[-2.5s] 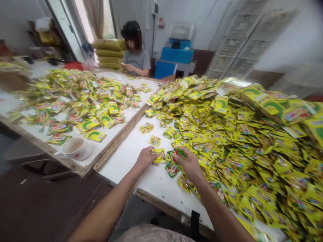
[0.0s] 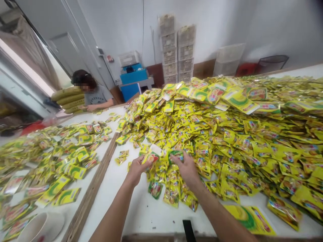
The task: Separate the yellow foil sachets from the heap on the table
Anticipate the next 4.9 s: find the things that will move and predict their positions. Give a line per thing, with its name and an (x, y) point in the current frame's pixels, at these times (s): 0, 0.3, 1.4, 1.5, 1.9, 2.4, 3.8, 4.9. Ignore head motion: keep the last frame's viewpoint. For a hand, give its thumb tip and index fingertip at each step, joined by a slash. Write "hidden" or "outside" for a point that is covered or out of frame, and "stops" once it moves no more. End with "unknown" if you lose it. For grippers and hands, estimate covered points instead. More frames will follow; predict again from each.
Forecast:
small green sachet: (176, 156) (163, 162) (158, 177) (156, 180) (157, 181) (158, 183) (152, 195) hidden
yellow-green pouch with white flap: (151, 157) (148, 179) (149, 197) (148, 198) (148, 203) (147, 206) (146, 213) hidden
left hand: (154, 160)/(153, 157) (147, 178)/(149, 174) (149, 194)/(149, 180) (149, 194)/(148, 181) (149, 197)/(149, 184) (149, 201)/(149, 187) (150, 203)/(148, 191) (83, 150)/(61, 152)
right hand: (170, 154)/(170, 152) (159, 163)/(158, 158) (158, 179)/(163, 178) (156, 180)/(161, 180) (157, 182)/(162, 184) (161, 192)/(161, 184) (152, 203)/(153, 194) (151, 193)/(154, 184)

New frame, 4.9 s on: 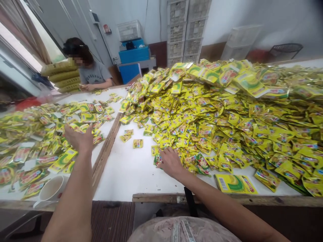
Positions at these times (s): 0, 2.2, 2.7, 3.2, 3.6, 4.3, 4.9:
small green sachet: (158, 160) hidden (212, 79) (224, 102) (213, 137) (180, 140) (165, 152)
bunch of yellow-green pouches: (227, 75) hidden (181, 101) (191, 117) (179, 113) stops
yellow-green pouch with white flap: hidden hidden hidden hidden (182, 127) (165, 156) (159, 164)

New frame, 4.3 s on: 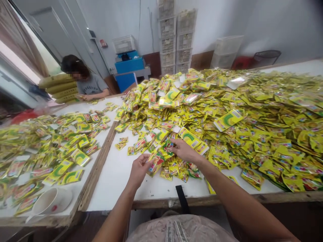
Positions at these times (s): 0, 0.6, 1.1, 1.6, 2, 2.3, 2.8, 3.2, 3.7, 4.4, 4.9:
small green sachet: (170, 146) (156, 158) (148, 167) hidden hidden hidden hidden hidden hidden hidden hidden
yellow-green pouch with white flap: (155, 162) (150, 170) (144, 177) (87, 145) hidden hidden hidden hidden hidden hidden hidden
yellow-green pouch with white flap: (141, 144) (141, 144) (141, 144) (141, 144) (142, 144) (130, 156) (122, 167) (132, 171) (138, 175) (141, 172) (141, 175)
small green sachet: hidden hidden hidden hidden hidden (140, 135) (136, 138) (142, 149) (147, 157) (149, 155) (148, 161)
left hand: (154, 160)/(153, 157) (149, 166)/(147, 163) (146, 167)/(145, 166) (101, 144)/(89, 140) (144, 147)/(140, 138) (130, 155)/(130, 155) (120, 160)/(121, 159) (130, 167)/(131, 161) (136, 167)/(138, 163) (139, 167)/(141, 162) (140, 170)/(141, 164)
right hand: (167, 148)/(164, 145) (157, 157)/(155, 155) (150, 166)/(149, 167) (155, 147)/(148, 140) (153, 144)/(148, 145) (140, 137)/(142, 136) (137, 137)/(135, 137) (139, 148)/(139, 146) (147, 153)/(142, 153) (149, 154)/(149, 153) (149, 163)/(148, 163)

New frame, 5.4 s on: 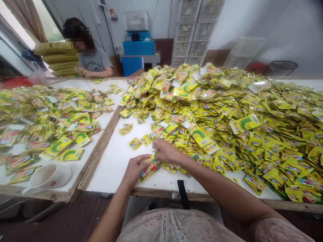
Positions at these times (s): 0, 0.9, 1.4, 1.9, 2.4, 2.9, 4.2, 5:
yellow-green pouch with white flap: (150, 169) (148, 167) (149, 164) (89, 119) hidden hidden hidden hidden
yellow-green pouch with white flap: (158, 131) (158, 131) (158, 131) (158, 131) (159, 130) (135, 152) (131, 165) (140, 165)
small yellow sachet: hidden hidden hidden hidden hidden (154, 124) (151, 140) (148, 146)
left hand: (152, 161)/(152, 156) (150, 159)/(150, 154) (152, 156)/(150, 148) (107, 122)/(95, 116) (161, 133)/(156, 127) (136, 149)/(135, 148) (133, 161)/(131, 154) (142, 161)/(143, 153)
right hand: (157, 158)/(153, 149) (158, 158)/(150, 146) (154, 158)/(151, 140) (175, 135)/(166, 127) (168, 123)/(164, 120) (152, 132)/(151, 128) (148, 143)/(147, 142) (148, 149)/(152, 149)

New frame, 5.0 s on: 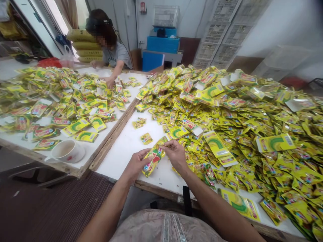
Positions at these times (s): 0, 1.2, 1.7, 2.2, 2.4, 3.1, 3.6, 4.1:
yellow-green pouch with white flap: (152, 161) (158, 167) (156, 158) hidden hidden hidden hidden hidden
small yellow sachet: (161, 144) (163, 157) hidden hidden hidden hidden hidden hidden
yellow-green pouch with white flap: (179, 132) (179, 132) (179, 132) (173, 127) (153, 150) (143, 163) (125, 158) (135, 162)
small yellow sachet: hidden hidden hidden hidden hidden (161, 138) (146, 137) (151, 148)
small yellow sachet: (146, 138) (146, 138) (146, 138) (146, 138) (146, 138) (146, 138) (142, 140) (148, 151)
left hand: (154, 158)/(155, 150) (161, 158)/(161, 151) (157, 155)/(156, 150) unknown
right hand: (161, 147)/(164, 148) (159, 164)/(160, 164) (162, 154)/(160, 153) (175, 130)/(173, 128) (162, 137)/(160, 141) (160, 141)/(163, 141) (147, 139)/(150, 138) (153, 149)/(157, 145)

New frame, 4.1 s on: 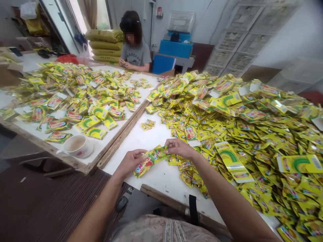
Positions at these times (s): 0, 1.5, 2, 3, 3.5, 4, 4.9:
yellow-green pouch with white flap: (144, 165) (159, 171) (172, 167) (185, 162) (189, 174) (190, 180) (189, 180)
left hand: (148, 158)/(149, 153) (166, 162)/(165, 159) (179, 169)/(176, 167) (187, 166)/(183, 152) (193, 182)/(185, 165) (198, 189)/(189, 168) (195, 186)/(192, 182)
right hand: (163, 153)/(167, 150) (165, 169)/(166, 155) (174, 163)/(175, 148) (198, 167)/(204, 150) (194, 172)/(198, 156) (197, 182)/(195, 161) (194, 175)/(194, 160)

